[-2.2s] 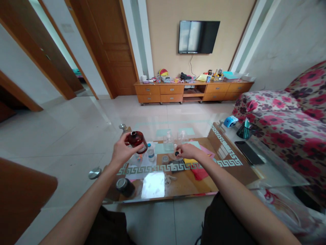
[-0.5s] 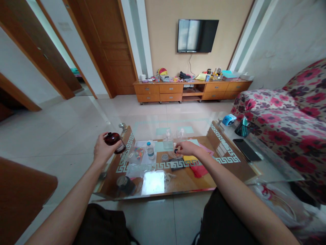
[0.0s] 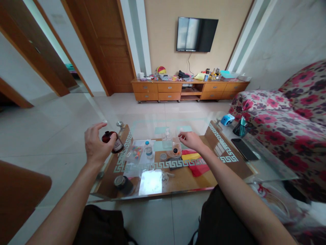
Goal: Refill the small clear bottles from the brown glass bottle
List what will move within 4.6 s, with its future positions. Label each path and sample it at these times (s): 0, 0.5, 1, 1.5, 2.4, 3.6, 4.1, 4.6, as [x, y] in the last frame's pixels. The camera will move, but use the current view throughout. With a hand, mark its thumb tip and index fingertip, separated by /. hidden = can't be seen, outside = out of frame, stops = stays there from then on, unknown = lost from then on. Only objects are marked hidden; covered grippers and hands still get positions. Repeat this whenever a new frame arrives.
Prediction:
white pump head: [181, 131] [181, 131] [181, 130] [180, 130] [181, 129] [162, 143] [148, 148] [147, 149]
left hand: [115, 134]/[108, 125] [144, 147]/[144, 137] [156, 163]/[158, 154] [156, 164]/[158, 153] [156, 164]/[158, 154] [163, 150]/[162, 149] [147, 151]/[143, 154] unknown
right hand: [180, 138]/[179, 137] [185, 132]/[183, 130] [185, 134]/[183, 127] [181, 136]/[180, 127] [182, 131]/[180, 127] [164, 144]/[161, 139] [172, 140]/[171, 129] [174, 141]/[173, 134]

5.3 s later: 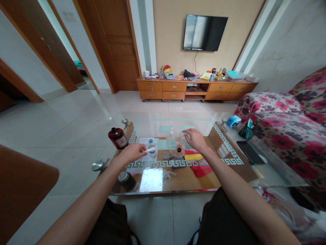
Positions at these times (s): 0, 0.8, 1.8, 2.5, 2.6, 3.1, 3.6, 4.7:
small clear bottle: [171, 140] [171, 140] [158, 141] stops
small clear bottle: [182, 138] [181, 138] [170, 143] [169, 143] stops
white pump head: [172, 129] [172, 129] [159, 132] stops
left hand: [147, 153]/[145, 152] [149, 153]/[147, 151] [155, 154]/[155, 144] [157, 149]/[157, 134] [158, 149]/[159, 135] [157, 150]/[160, 139] [157, 148]/[159, 137] [158, 147]/[159, 133]
right hand: [186, 135]/[183, 132] [183, 137]/[183, 132] [174, 149]/[171, 135] [173, 148]/[169, 137] [173, 149]/[169, 137] stops

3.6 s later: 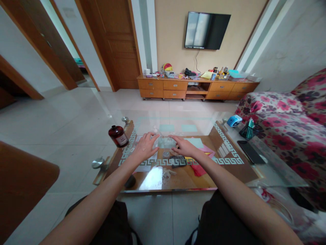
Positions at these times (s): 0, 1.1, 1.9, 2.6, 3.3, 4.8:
white pump head: [156, 131] [157, 129] [153, 127] [150, 134] [150, 143] [148, 147]
left hand: [158, 147]/[160, 136] [158, 146]/[159, 131] [157, 142]/[156, 126] [149, 138]/[152, 133] [152, 144]/[153, 145] [132, 133]/[127, 119]

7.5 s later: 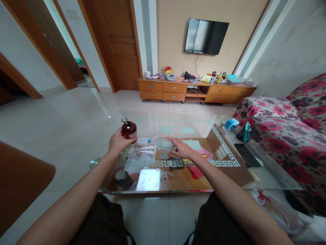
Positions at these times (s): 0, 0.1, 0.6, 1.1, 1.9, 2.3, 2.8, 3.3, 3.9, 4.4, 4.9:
brown glass bottle: [129, 131] [131, 131] [143, 131] [152, 136] stops
left hand: [136, 138]/[128, 130] [138, 137]/[130, 130] [145, 138]/[140, 126] [150, 142]/[152, 129] [149, 140]/[155, 130] stops

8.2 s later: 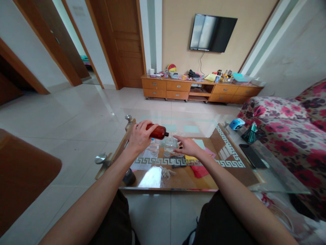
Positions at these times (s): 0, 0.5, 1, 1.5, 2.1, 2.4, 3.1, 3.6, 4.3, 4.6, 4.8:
brown glass bottle: [156, 131] [156, 131] [157, 131] [157, 131] [159, 132] [162, 130] [184, 124] [194, 122] [191, 121] [187, 122] [185, 124]
left hand: [150, 135]/[159, 125] [149, 135]/[158, 125] [149, 135]/[159, 126] [150, 135]/[159, 125] [156, 138]/[158, 126] [163, 140]/[159, 125] [162, 142]/[159, 127] [160, 140]/[157, 129] [167, 136]/[165, 123] [168, 138]/[164, 124] [168, 138]/[165, 124]
right hand: [175, 151]/[173, 136] [175, 150]/[173, 136] [175, 150]/[174, 135] [175, 150]/[174, 136] [173, 146]/[175, 133] [171, 142]/[172, 129] [181, 131]/[185, 120] [190, 128]/[196, 116] [192, 129]/[195, 115] [191, 130]/[191, 115] [189, 130]/[188, 115]

